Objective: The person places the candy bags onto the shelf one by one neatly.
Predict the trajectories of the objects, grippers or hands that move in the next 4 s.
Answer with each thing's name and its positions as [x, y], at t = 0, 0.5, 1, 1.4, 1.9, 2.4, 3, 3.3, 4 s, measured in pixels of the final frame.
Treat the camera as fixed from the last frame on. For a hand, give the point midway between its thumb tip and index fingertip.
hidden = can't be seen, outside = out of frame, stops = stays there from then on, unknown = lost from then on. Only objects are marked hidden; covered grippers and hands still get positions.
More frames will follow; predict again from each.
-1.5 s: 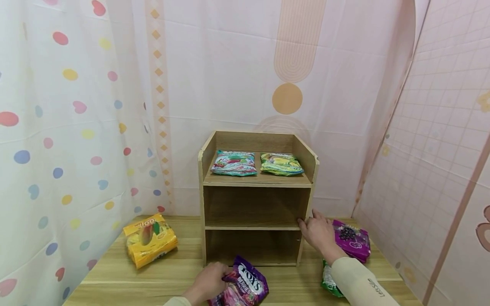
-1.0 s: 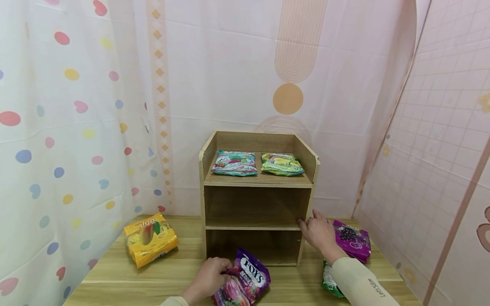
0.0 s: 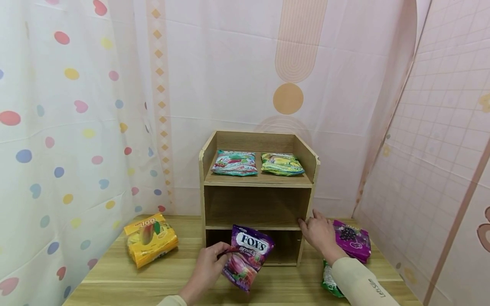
purple Fox's berries candy bag: [246, 258] [242, 241] [236, 226] [233, 218] [232, 217] stops
left hand: [221, 252] [215, 238] [210, 226] [209, 218] [209, 215] [206, 211] [217, 221] [223, 232] [219, 230]

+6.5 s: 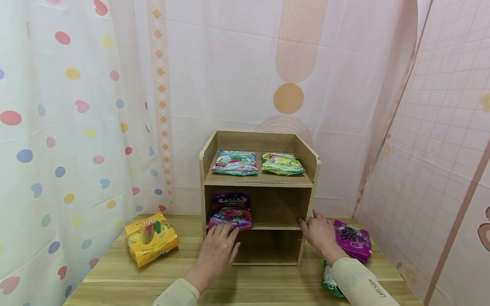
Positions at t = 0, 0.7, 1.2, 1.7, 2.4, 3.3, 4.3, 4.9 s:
left hand: [228, 233] [227, 233] [229, 233] [230, 233] [232, 233] [232, 231] [211, 222] [202, 219]

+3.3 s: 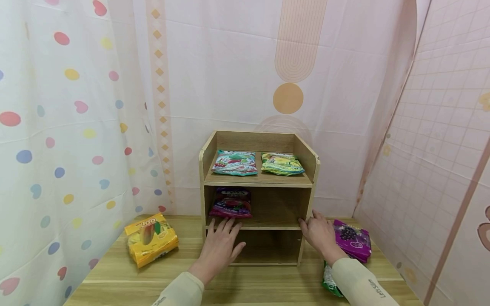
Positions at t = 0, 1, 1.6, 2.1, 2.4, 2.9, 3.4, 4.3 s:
left hand: [232, 231] [211, 223] [201, 219] [196, 215] [196, 213] [196, 214] [195, 214] [196, 218]

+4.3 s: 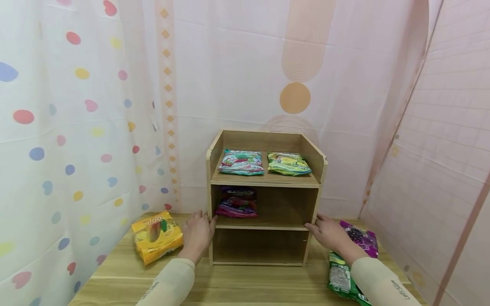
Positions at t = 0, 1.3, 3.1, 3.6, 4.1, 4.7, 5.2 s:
green Fox's candy bag: [345, 279] [342, 279] hidden [336, 271] [331, 269] [334, 269] [337, 271]
right hand: [297, 223] [322, 268] unknown

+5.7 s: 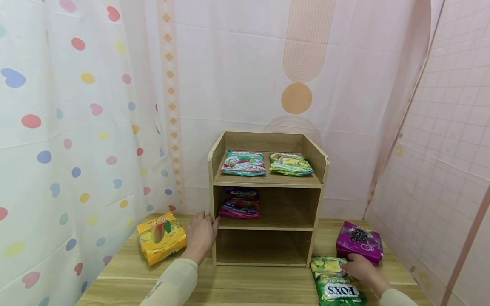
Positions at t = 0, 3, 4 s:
right hand: [332, 261] [316, 279] [315, 273]

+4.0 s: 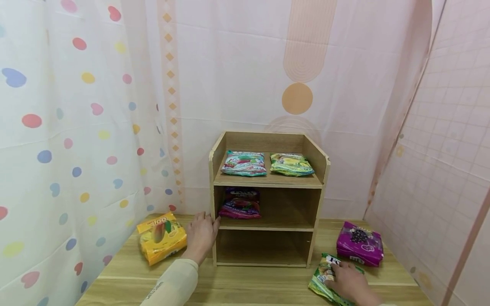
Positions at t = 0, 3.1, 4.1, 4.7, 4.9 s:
green Fox's candy bag: [335, 280] [344, 245] [334, 240] [321, 235] [315, 235]
right hand: [315, 274] [346, 244] [341, 245] [323, 235] [318, 234]

